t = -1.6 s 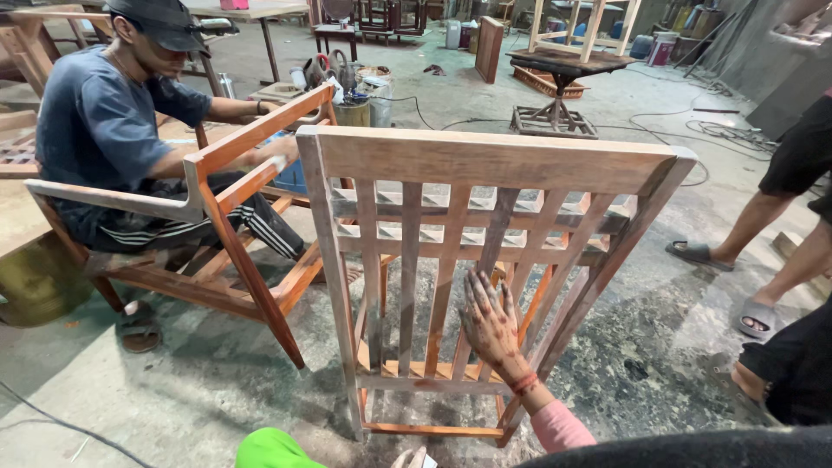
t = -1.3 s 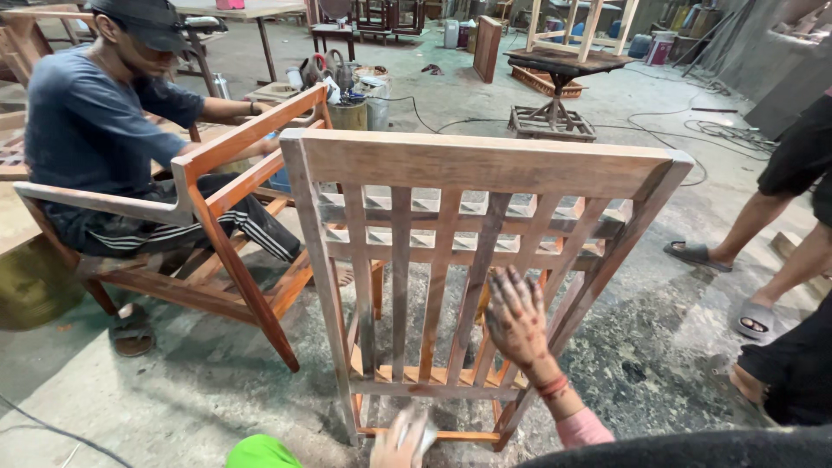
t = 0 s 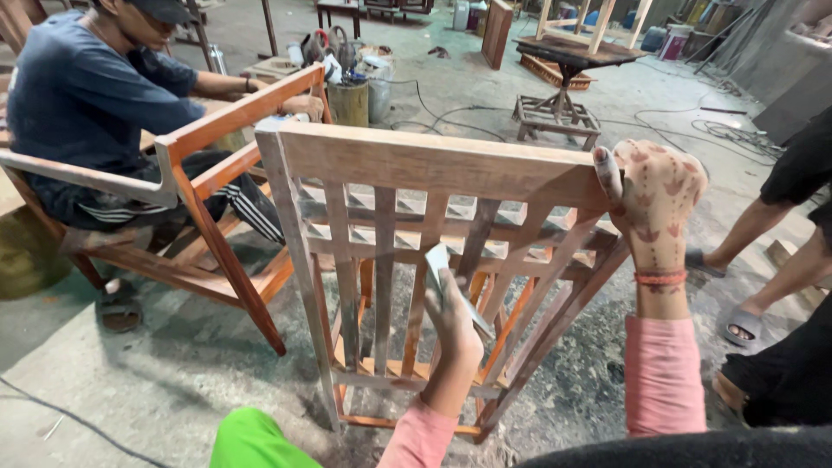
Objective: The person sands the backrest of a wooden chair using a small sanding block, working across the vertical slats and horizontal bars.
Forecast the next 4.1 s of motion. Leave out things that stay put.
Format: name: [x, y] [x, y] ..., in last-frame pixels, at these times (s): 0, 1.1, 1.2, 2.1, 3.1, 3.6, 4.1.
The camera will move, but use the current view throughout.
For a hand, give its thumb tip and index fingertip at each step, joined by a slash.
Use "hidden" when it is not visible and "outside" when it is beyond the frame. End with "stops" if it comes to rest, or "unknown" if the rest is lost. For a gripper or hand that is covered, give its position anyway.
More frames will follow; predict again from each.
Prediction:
small blue-green sanding block: [449, 279] [457, 266] [406, 260] [290, 112] [346, 457] [354, 459] [361, 461]
left hand: [441, 271]/[448, 269] [441, 277]/[448, 246] [396, 263]/[401, 224] [282, 114]/[271, 74] [354, 434]/[357, 425] unknown
right hand: [583, 181]/[617, 150] [629, 160]/[642, 175] [636, 165]/[650, 182] [561, 204]/[607, 190] [585, 188]/[636, 171] [504, 252]/[513, 217] [496, 244]/[499, 217]

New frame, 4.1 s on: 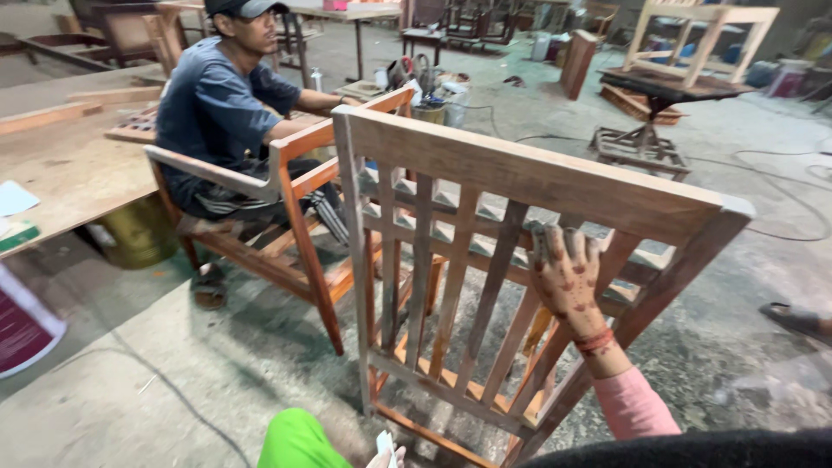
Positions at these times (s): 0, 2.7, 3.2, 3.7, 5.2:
small blue-green sanding block: [386, 448] hidden hidden [554, 374] [561, 308]
right hand: [533, 251]/[537, 226] [579, 319]/[579, 300] [500, 426]/[500, 402] [571, 343]/[559, 338] [566, 308]/[570, 272]

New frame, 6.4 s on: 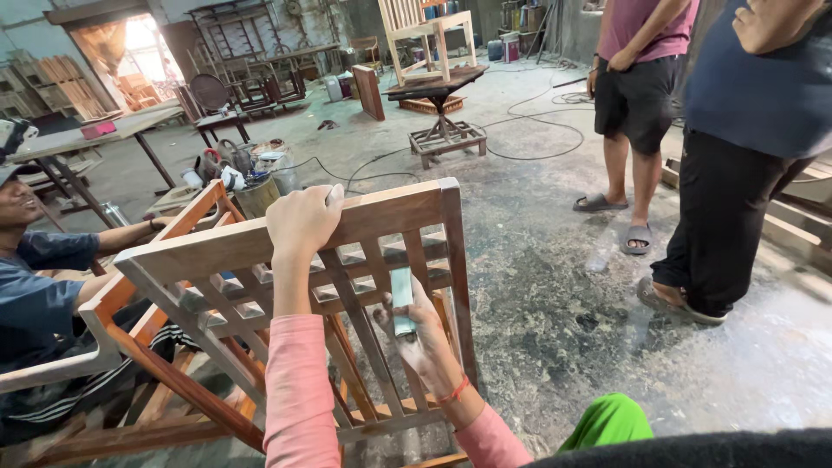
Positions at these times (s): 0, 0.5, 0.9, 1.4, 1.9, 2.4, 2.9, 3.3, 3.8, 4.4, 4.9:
small blue-green sanding block: [403, 300] [406, 297] [387, 280] [399, 300] [405, 302] [400, 303] [402, 301] [401, 301] [407, 302] [407, 299] [412, 311]
left hand: [338, 187]/[329, 208] [338, 192]/[333, 209] [322, 187]/[316, 197] [338, 190]/[332, 206] [345, 196]/[333, 212] [330, 201]/[329, 218] [334, 197]/[331, 215] stops
right hand: [395, 312]/[398, 267] [410, 292]/[406, 282] [391, 291]/[381, 276] [402, 311]/[399, 268] [412, 304]/[407, 275] [401, 292]/[403, 287] [405, 289]/[404, 285] [405, 292]/[405, 283] [411, 302]/[412, 285] [409, 291]/[400, 280] [411, 300]/[406, 283]

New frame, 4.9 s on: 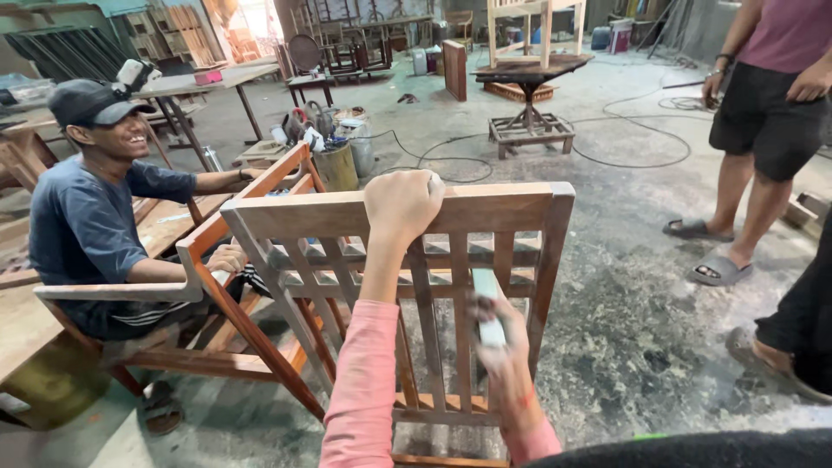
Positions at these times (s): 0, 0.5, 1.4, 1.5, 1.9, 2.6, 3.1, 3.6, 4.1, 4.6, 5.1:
small blue-green sanding block: [487, 307] [480, 293] [483, 302] [475, 290] [480, 348] [513, 352] [465, 290] [473, 304] [480, 302] [483, 309] [483, 312]
left hand: [436, 176]/[429, 192] [434, 176]/[428, 190] [434, 170]/[427, 184] [431, 170]/[425, 185] [432, 180]/[428, 182] [485, 384]/[498, 360] [470, 324]/[469, 287] [475, 333]/[466, 293] [471, 302]/[474, 296] [474, 309]/[474, 304] [462, 329]/[463, 329]
right hand: [489, 296]/[486, 277] [485, 286]/[482, 269] [483, 291]/[484, 271] [476, 282]/[480, 263] [482, 353]/[480, 309] [538, 358]/[539, 312] [473, 185]/[494, 189] [483, 177]/[505, 176] [483, 181]/[505, 192] [493, 175]/[513, 188] [485, 175]/[502, 190]

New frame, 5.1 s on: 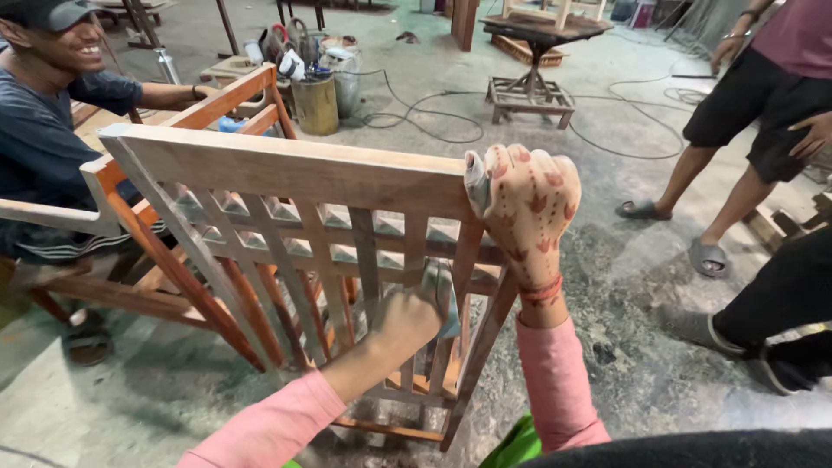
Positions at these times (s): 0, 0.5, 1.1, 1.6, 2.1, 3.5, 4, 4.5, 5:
small blue-green sanding block: [445, 302] [426, 296] [419, 306] [432, 297] [432, 309] [422, 304] [432, 298] [442, 290] [437, 289]
left hand: [418, 318]/[419, 318] [413, 298]/[416, 292] [400, 307]/[415, 288] [421, 294]/[429, 281] [416, 294]/[428, 277] [411, 290]/[408, 286] [425, 326]/[423, 304] [422, 321]/[417, 318] [421, 312]/[419, 312]
right hand: [472, 146]/[491, 170] [454, 154]/[476, 160] [454, 148]/[475, 162] [456, 148]/[474, 162] [464, 148]/[483, 168] unknown

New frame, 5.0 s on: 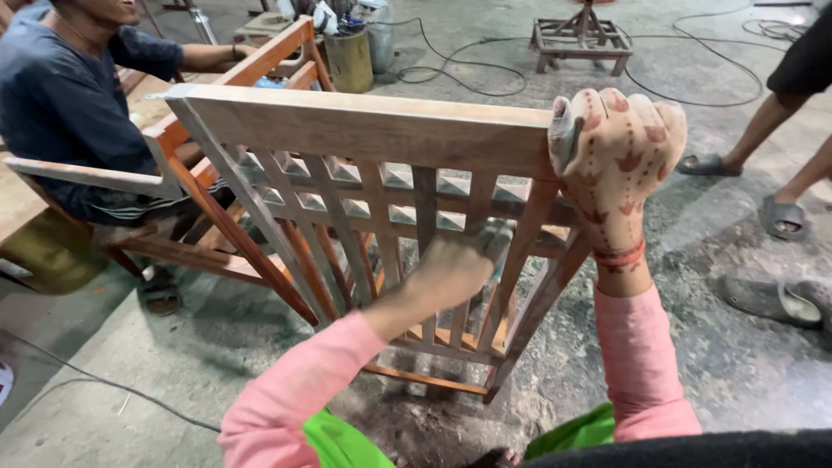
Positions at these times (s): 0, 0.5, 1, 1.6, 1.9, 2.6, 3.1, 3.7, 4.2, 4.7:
small blue-green sanding block: [495, 248] [498, 254] [490, 252] [500, 262] [510, 257] [509, 265] [513, 268] [506, 249] [508, 262] [511, 250]
left hand: [478, 271]/[475, 271] [484, 266]/[483, 257] [471, 275]/[471, 271] [505, 277]/[506, 267] [515, 250]/[514, 235] [523, 261]/[509, 238] [519, 275]/[511, 237] [516, 247]/[513, 232] [519, 265]/[514, 256] [521, 255]/[513, 243]
right hand: [570, 114]/[585, 120] [566, 108]/[583, 133] [559, 114]/[578, 132] [559, 107]/[573, 133] [561, 107]/[573, 134] [565, 108]/[578, 121] [568, 100]/[573, 112] [568, 101]/[574, 117] [564, 98]/[574, 122] [568, 93]/[579, 118]

